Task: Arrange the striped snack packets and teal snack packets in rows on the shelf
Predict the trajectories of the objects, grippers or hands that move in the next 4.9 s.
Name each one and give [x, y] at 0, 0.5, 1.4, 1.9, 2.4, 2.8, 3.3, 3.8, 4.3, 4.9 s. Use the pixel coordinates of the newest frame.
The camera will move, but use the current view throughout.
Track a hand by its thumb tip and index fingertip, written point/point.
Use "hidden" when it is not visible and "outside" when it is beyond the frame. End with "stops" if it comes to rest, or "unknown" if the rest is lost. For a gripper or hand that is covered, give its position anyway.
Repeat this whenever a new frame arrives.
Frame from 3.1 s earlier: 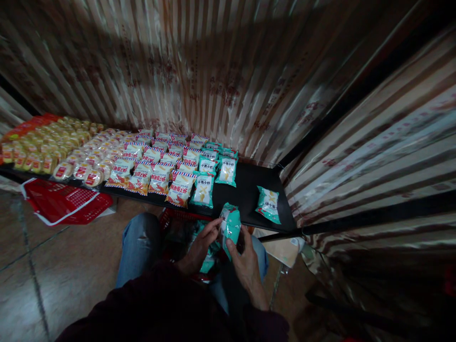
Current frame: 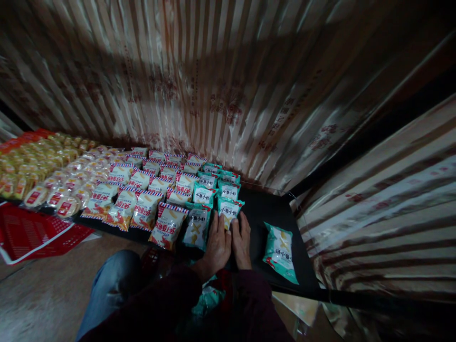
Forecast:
teal snack packet: hidden hidden hidden hidden [197, 273] [201, 273] [203, 281] [208, 290] [204, 290] [216, 293]
left hand: [227, 232]/[221, 215] [225, 235]/[219, 214] [221, 287]/[228, 264] [196, 297]/[205, 278] [193, 289]/[195, 267] [194, 281]/[196, 264] [192, 284]/[196, 274] [197, 290]/[198, 275] [196, 277]/[196, 273] [200, 292]/[208, 280]
right hand: [235, 220]/[239, 212] [233, 213]/[236, 206] [231, 259]/[229, 249] [207, 281]/[204, 271] unknown

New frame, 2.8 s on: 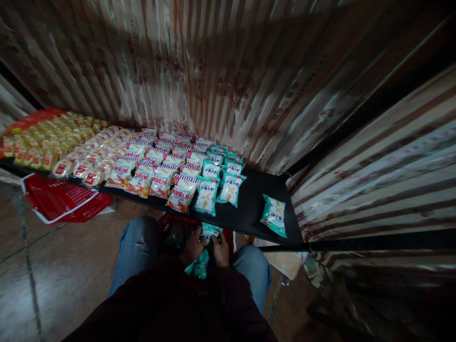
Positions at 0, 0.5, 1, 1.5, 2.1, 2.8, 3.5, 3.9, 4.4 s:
teal snack packet: [209, 235] [212, 238] [219, 239] [216, 239] [227, 237] [223, 235] [219, 240] [219, 236] [231, 230]
left hand: [203, 240]/[205, 228] [204, 239]/[206, 233] [211, 238]/[210, 229] [210, 229]/[209, 228] [215, 236]/[221, 229] [230, 244]/[223, 227] [220, 235]/[223, 232] [217, 229]/[223, 225] [220, 233]/[224, 222]
right hand: [214, 235]/[216, 232] [216, 238]/[216, 237] [227, 239]/[224, 234] [224, 237]/[224, 231] [235, 235]/[234, 229] [237, 240]/[233, 230] [236, 238]/[233, 231] [232, 240]/[233, 231] [228, 240]/[237, 229]

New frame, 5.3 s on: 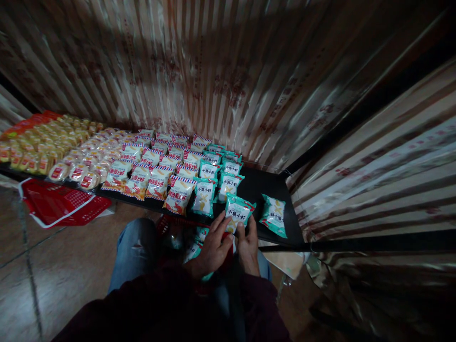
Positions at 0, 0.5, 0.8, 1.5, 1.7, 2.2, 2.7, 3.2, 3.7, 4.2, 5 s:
teal snack packet: [237, 217] [234, 205] [232, 203] [230, 202] [230, 201] [230, 201] [229, 201] [227, 209] stops
left hand: [230, 236]/[232, 218] [228, 223]/[229, 208] [227, 220]/[227, 205] [225, 221]/[226, 204] [224, 221]/[225, 204] [223, 224]/[224, 205] [223, 229]/[225, 208] [220, 248]/[228, 232] [209, 252]/[217, 239] [184, 248]/[190, 239] unknown
right hand: [241, 223]/[248, 211] [238, 211]/[244, 202] [237, 208]/[240, 200] [232, 206]/[238, 198] [231, 205]/[237, 198] [229, 205]/[237, 198] [230, 208]/[240, 201] [234, 227]/[238, 218] [228, 234]/[234, 226] [210, 244]/[216, 234] [184, 240]/[186, 235]

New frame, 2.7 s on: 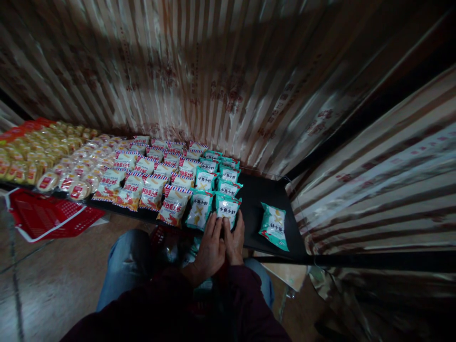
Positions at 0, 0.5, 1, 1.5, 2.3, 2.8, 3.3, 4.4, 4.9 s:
teal snack packet: [227, 211] [224, 220] stops
left hand: [220, 242]/[222, 219] [217, 264]/[226, 246] [206, 267]/[214, 252] [180, 262]/[186, 251] unknown
right hand: [227, 219]/[238, 210] [232, 240]/[236, 229] [225, 248]/[232, 238] [207, 257]/[213, 246] [180, 252]/[182, 246] [191, 257]/[189, 254] [200, 265]/[202, 256] [201, 273]/[199, 262] [197, 270]/[202, 259]

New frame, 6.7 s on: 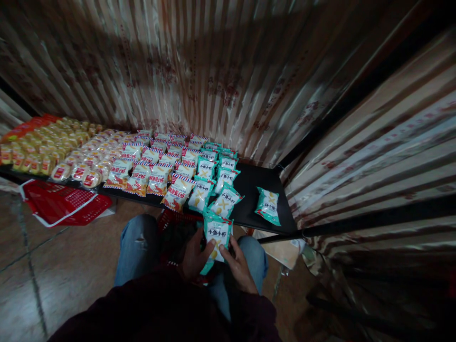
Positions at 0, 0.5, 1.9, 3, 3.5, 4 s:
teal snack packet: [217, 238] [245, 221] [263, 167] [251, 161] stops
left hand: [213, 239]/[211, 228] [240, 225]/[233, 208] [259, 171]/[255, 168] unknown
right hand: [221, 245]/[220, 230] [249, 225]/[248, 216] [268, 168]/[264, 167] [254, 161]/[251, 162] [251, 160]/[253, 159] [258, 161]/[261, 158]

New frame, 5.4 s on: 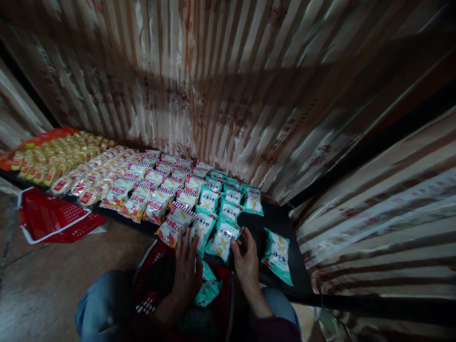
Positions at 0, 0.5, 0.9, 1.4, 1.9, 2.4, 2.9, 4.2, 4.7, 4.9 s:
teal snack packet: [224, 239] [225, 238] [225, 232] [225, 232] [225, 234] [225, 234] [225, 234] [229, 236] [226, 229] [226, 229]
teal snack packet: [202, 230] [202, 230] [202, 230] [202, 230] [202, 225] [200, 225] [201, 224] [202, 220] stops
striped snack packet: [175, 224] [179, 219] [181, 213] [182, 213] [182, 214] [181, 216] [181, 216] [183, 211] stops
left hand: [195, 256]/[200, 238] [181, 234]/[180, 218] [183, 227]/[179, 212] [184, 230]/[181, 216] [182, 231]/[183, 217] [184, 234]/[182, 220] [180, 230]/[181, 219] [186, 225]/[181, 213] [190, 227]/[190, 217] [191, 228]/[191, 217]
right hand: [236, 240]/[245, 229] [217, 248]/[226, 232] [221, 243]/[231, 228] [213, 250]/[221, 236] [197, 250]/[193, 236] [198, 245]/[194, 232] [193, 238]/[195, 221] [211, 245]/[220, 230] [216, 240]/[226, 226] [217, 241]/[228, 227]

